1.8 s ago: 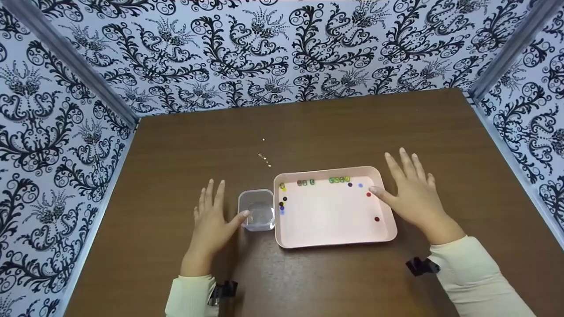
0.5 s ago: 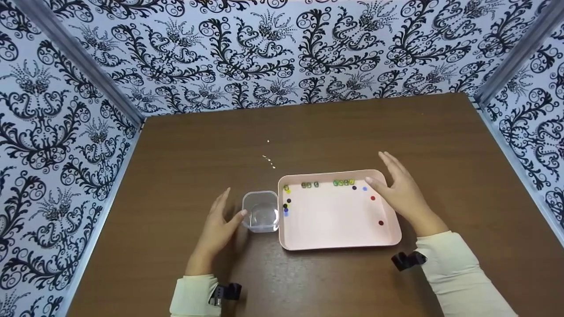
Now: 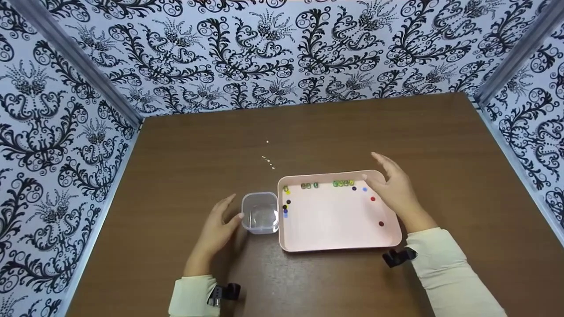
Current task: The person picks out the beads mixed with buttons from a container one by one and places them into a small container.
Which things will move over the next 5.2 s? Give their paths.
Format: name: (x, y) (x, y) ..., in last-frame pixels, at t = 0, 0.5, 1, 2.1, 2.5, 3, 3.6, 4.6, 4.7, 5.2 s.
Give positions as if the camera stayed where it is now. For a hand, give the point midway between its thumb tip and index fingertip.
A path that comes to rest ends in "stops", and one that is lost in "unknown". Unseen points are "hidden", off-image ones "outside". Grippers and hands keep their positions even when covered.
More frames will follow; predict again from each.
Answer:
right hand: (370, 167) (364, 168) (360, 171) (357, 176) (356, 177) (355, 178) (354, 182) stops

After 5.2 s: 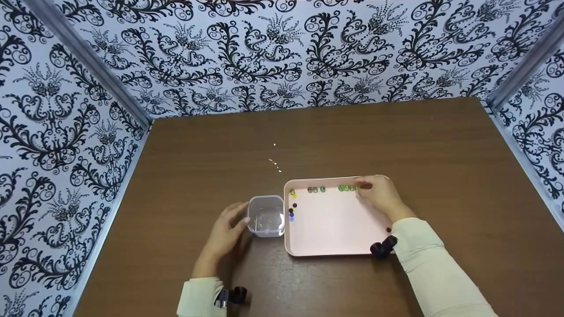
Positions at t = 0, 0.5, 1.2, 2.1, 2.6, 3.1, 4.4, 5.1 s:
yellow-green glass bead: (358, 187) (357, 187) (356, 187) (356, 187) (356, 185) (353, 182) (340, 182) (329, 182)
right hand: (358, 189) (357, 190) (357, 189) (357, 189) (356, 184) (352, 181) (341, 181) (329, 182)

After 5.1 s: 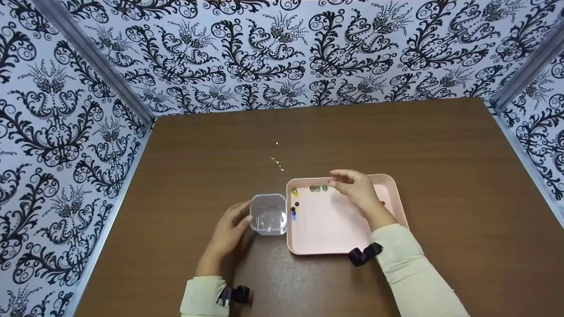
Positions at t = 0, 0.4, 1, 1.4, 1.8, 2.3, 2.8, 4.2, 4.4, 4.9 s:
yellow-green glass bead: (332, 181) (324, 184) (308, 189) (298, 191) (290, 196) (282, 199) (276, 203) (269, 209) (268, 210) hidden
right hand: (332, 181) (323, 184) (309, 190) (300, 193) (290, 196) (282, 200) (279, 203) (270, 210) stops

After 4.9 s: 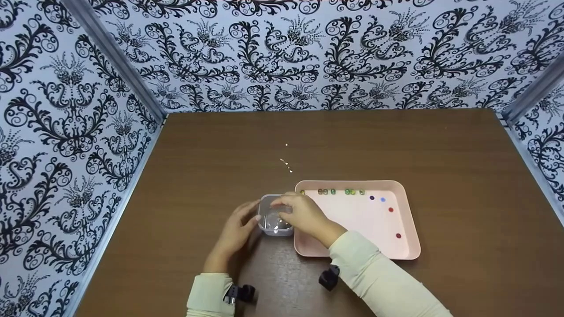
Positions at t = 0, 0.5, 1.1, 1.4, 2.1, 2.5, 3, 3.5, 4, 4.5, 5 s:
right hand: (276, 213) (275, 209) (277, 209) (281, 209) (295, 205) (303, 201) (313, 198) unknown

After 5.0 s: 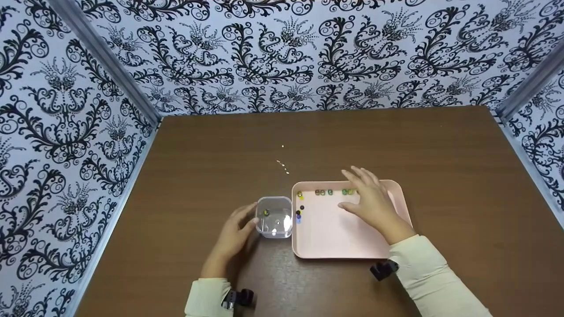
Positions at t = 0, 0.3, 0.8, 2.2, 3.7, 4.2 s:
right hand: (343, 190) (346, 190) (350, 191) (357, 191) stops

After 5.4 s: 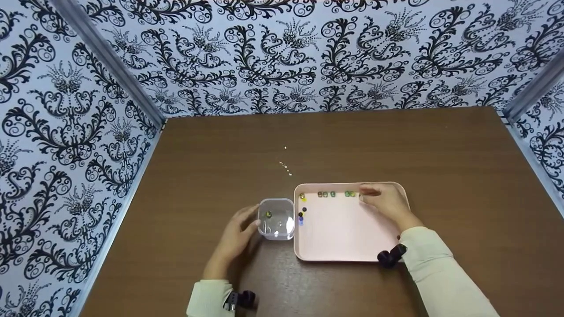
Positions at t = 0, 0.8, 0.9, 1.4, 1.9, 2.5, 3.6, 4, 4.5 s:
green glass bead: (361, 195) (360, 195) (360, 195) (360, 195) (360, 194) (360, 192) (359, 189) (357, 188) (350, 186)
right hand: (362, 196) (360, 198) (360, 198) (359, 198) (360, 197) (361, 194) (358, 189) (356, 186) (351, 184)

